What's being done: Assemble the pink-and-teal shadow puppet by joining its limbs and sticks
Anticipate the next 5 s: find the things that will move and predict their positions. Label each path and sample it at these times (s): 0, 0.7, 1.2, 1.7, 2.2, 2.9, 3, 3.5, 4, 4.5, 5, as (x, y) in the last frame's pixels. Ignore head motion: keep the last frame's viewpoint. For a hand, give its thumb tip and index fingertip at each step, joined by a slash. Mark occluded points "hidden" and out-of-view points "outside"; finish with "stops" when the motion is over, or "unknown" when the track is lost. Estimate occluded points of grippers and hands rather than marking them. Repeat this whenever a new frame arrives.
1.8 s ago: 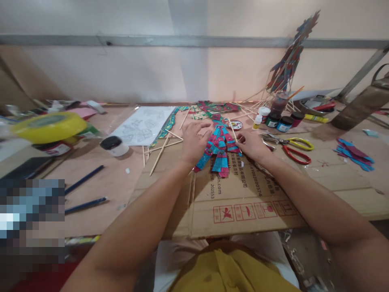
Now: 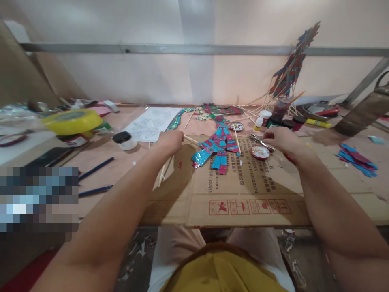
left hand: (178, 146)/(181, 144) (169, 150)/(172, 150) (173, 150)/(174, 150) unknown
right hand: (266, 143)/(265, 145) (266, 150)/(266, 152) (266, 153)/(267, 153) (242, 142)/(244, 140) (229, 147)/(231, 148) (226, 151)/(227, 151) (227, 150)/(227, 150) (226, 152)/(226, 152) stops

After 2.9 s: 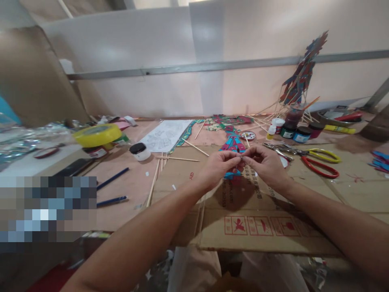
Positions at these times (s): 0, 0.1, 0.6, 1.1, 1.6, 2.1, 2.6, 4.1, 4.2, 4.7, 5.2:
left hand: (247, 158)/(243, 163) (246, 159)/(243, 162) (244, 159)/(240, 162) (245, 161)/(241, 166) (245, 160)/(242, 164) (245, 160)/(242, 165) (243, 160)/(239, 164) (241, 163)/(240, 165) (241, 163)/(239, 165) (238, 166)/(236, 168) (242, 163)/(244, 168)

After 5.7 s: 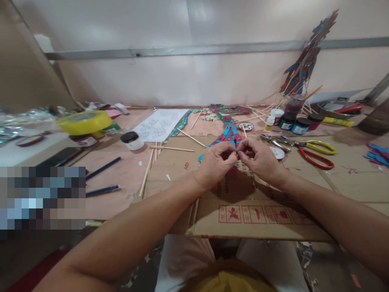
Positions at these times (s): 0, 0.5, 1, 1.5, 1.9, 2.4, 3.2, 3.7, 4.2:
left hand: (235, 155)/(239, 158) (235, 156)/(237, 160) (239, 152)/(238, 154) (239, 153)/(237, 155) (234, 144)/(232, 151) (213, 154)/(211, 154) (222, 155)/(219, 156) (235, 157)/(234, 161) (230, 155)/(230, 156)
right hand: (237, 155)/(241, 155) (239, 157)/(242, 158) (239, 153)/(241, 155) (242, 155)/(243, 156) (241, 153)/(243, 155) (240, 168)/(239, 170) (238, 152)/(243, 156) (235, 156)/(239, 159) (234, 157)/(236, 157)

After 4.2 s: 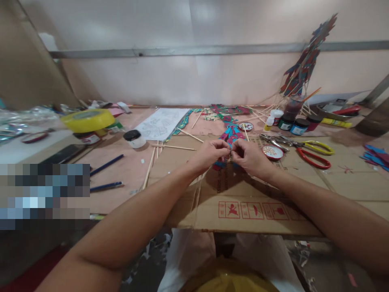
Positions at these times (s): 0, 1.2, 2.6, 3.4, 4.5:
pink-and-teal shadow puppet: (232, 140) (226, 145) stops
left hand: (230, 154)/(230, 155) (227, 143)/(225, 149) (225, 154)/(228, 157) (226, 154)/(228, 156) (222, 157)/(225, 147)
right hand: (234, 155)/(235, 156) (232, 148)/(232, 149) (235, 152)/(235, 154) (233, 155)/(233, 156) (233, 162)/(233, 165)

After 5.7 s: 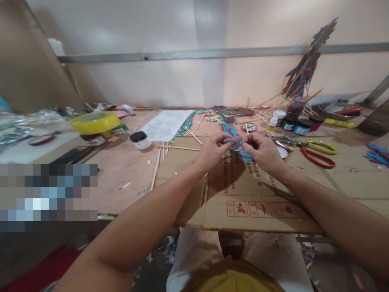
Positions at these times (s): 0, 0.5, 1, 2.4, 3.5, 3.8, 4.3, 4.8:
left hand: (234, 143)/(236, 142) (235, 147)/(239, 144) (239, 148)/(242, 146) (239, 150)/(242, 150) (237, 152)/(235, 156) (238, 152)/(240, 153) (236, 148)/(238, 151) (238, 147)/(239, 151)
right hand: (243, 145)/(245, 149) (244, 146)/(244, 148) (245, 147)/(244, 148) (245, 151)/(245, 152) stops

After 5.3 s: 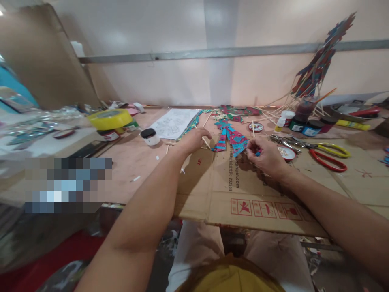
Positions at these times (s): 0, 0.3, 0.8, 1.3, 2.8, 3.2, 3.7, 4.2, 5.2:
left hand: (200, 141)/(211, 141) (196, 145)/(202, 143) (195, 143)/(199, 143) (236, 143)/(241, 141) (239, 147)/(244, 148) (245, 148)/(246, 150) (243, 147)/(247, 150) stops

